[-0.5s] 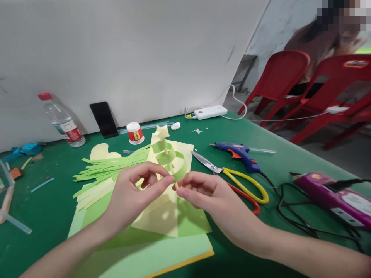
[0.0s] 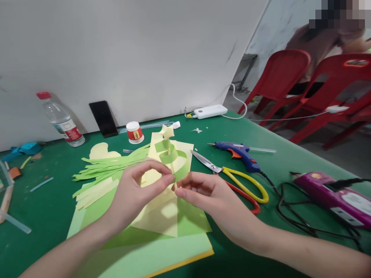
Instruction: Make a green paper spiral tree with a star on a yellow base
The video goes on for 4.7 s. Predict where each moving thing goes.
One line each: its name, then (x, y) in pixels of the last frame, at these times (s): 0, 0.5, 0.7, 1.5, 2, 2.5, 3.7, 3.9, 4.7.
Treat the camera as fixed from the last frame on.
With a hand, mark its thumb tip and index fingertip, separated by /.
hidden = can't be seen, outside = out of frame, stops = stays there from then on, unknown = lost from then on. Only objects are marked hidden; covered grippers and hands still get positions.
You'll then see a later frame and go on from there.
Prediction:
green paper spiral tree with star: (170, 155) (170, 155) (170, 155) (170, 170) (172, 178) stops
blue hot glue gun: (238, 152) (238, 152) (238, 152) (238, 152) (240, 148) hidden (201, 172) (201, 173) (205, 174)
left hand: (173, 177)/(172, 180) (176, 179)/(173, 179) (178, 180)/(169, 184) (180, 191)/(178, 194) (180, 197)/(178, 196) (180, 200)/(180, 198) (182, 201)/(182, 196) stops
right hand: (171, 196)/(175, 196) (172, 192)/(176, 195) (171, 192)/(179, 195) (244, 165)/(246, 160) (245, 153)/(247, 152) unknown

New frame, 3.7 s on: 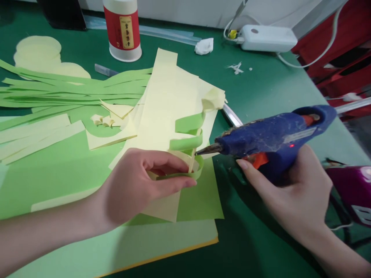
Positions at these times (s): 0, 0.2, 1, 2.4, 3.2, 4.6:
blue hot glue gun: (272, 141) (272, 141) (272, 146) (323, 107) outside outside
left hand: (200, 186)/(204, 178) (201, 186)/(204, 178) (198, 183)/(202, 177) (208, 185)/(195, 176) unknown
right hand: (237, 159)/(276, 172) (238, 160)/(276, 173) (239, 162)/(275, 174) (281, 121)/(290, 124) unknown

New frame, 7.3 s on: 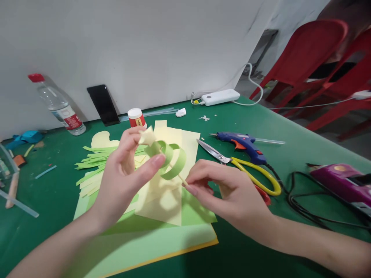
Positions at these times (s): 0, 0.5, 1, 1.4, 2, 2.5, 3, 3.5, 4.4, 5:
green paper spiral tree with star: (164, 155) (169, 158) (174, 163) (178, 158) (179, 158) (179, 158) (178, 157) (192, 139) (170, 158) (170, 165)
left hand: (162, 154)/(157, 150) (166, 158)/(162, 166) (170, 166)/(167, 168) (178, 171)/(169, 154) (185, 176)/(171, 146) (185, 178)/(171, 145) (186, 175)/(173, 145) (166, 157)/(159, 134) (163, 150)/(158, 161) (171, 163)/(169, 168)
right hand: (188, 185)/(189, 193) (189, 179)/(187, 184) (188, 186)/(188, 195) (192, 184)/(193, 192) (191, 187)/(195, 196) (193, 186)/(195, 196) (192, 183)/(192, 193) (197, 159)/(191, 167) (180, 179)/(181, 180) (176, 162)/(171, 163)

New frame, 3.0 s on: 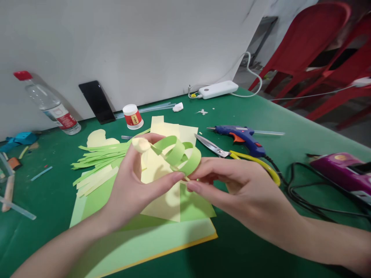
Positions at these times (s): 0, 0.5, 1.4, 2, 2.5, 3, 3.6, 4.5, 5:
green paper spiral tree with star: (172, 154) (186, 134) (164, 154) (164, 162) (160, 150) (175, 132) (170, 138) (181, 134) (180, 135)
left hand: (181, 172)/(167, 141) (158, 155)/(150, 130) (156, 147)/(150, 159) (165, 160)/(163, 165) (145, 144)/(142, 130) (169, 174)/(174, 193) (162, 180)/(170, 192) (155, 170)/(165, 183) (156, 166)/(162, 178)
right hand: (187, 180)/(187, 190) (192, 154)/(186, 163) (176, 176)/(176, 177) (170, 159)/(165, 160) (163, 148)/(167, 148) (180, 119)/(199, 135) (176, 120)/(190, 139) (183, 115)/(190, 134) (185, 115)/(196, 134)

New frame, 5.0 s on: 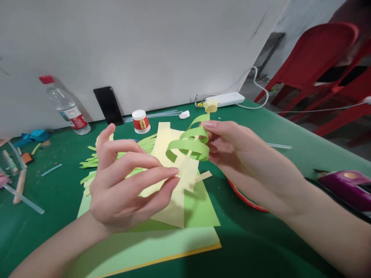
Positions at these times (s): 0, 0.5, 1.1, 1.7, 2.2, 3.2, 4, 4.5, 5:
green paper spiral tree with star: (194, 141) (205, 134) (202, 138) (197, 142) (196, 142) (187, 154) (184, 149) (185, 146) (193, 136)
yellow paper circle: (103, 139) (103, 139) (103, 139) (103, 139) (103, 139) (103, 139) (103, 142) (110, 133) (130, 170)
left hand: (170, 168)/(177, 178) (165, 160)/(172, 173) (168, 163)/(172, 176) (174, 170)/(179, 180) (172, 168)/(176, 181) (185, 195)/(185, 202) (110, 132)/(108, 128) (104, 131)/(104, 129) (134, 169)/(137, 167)
right hand: (199, 123)/(208, 141) (209, 117)/(214, 134) (203, 122)/(213, 141) (197, 123)/(209, 143) (198, 123)/(209, 142) (183, 143)/(187, 148) (181, 139)/(187, 146) (185, 136)/(190, 139) (195, 126)/(199, 131)

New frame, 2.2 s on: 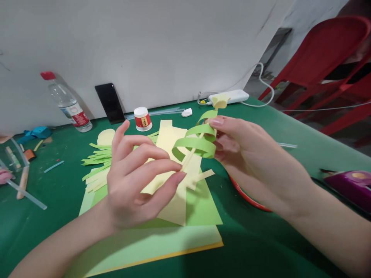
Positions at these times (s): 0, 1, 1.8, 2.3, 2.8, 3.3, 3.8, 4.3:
green paper spiral tree with star: (201, 139) (191, 152) (187, 147) (189, 143) (197, 133) (185, 159) (174, 198) (175, 206)
yellow paper circle: (106, 136) (106, 136) (104, 139) (111, 131) (132, 167) (174, 209) stops
left hand: (175, 166)/(180, 179) (188, 193)/(188, 200) (111, 130)/(110, 125) (106, 128)/(105, 126) (136, 166)/(139, 165) (169, 238)/(175, 231) (164, 245)/(171, 238) (164, 245)/(170, 239)
right hand: (203, 120)/(214, 139) (187, 140)/(190, 145) (184, 136)/(191, 144) (189, 134)/(193, 137) (199, 123)/(203, 128) (186, 153)/(191, 158) (180, 196)/(181, 199) (184, 206)/(180, 209)

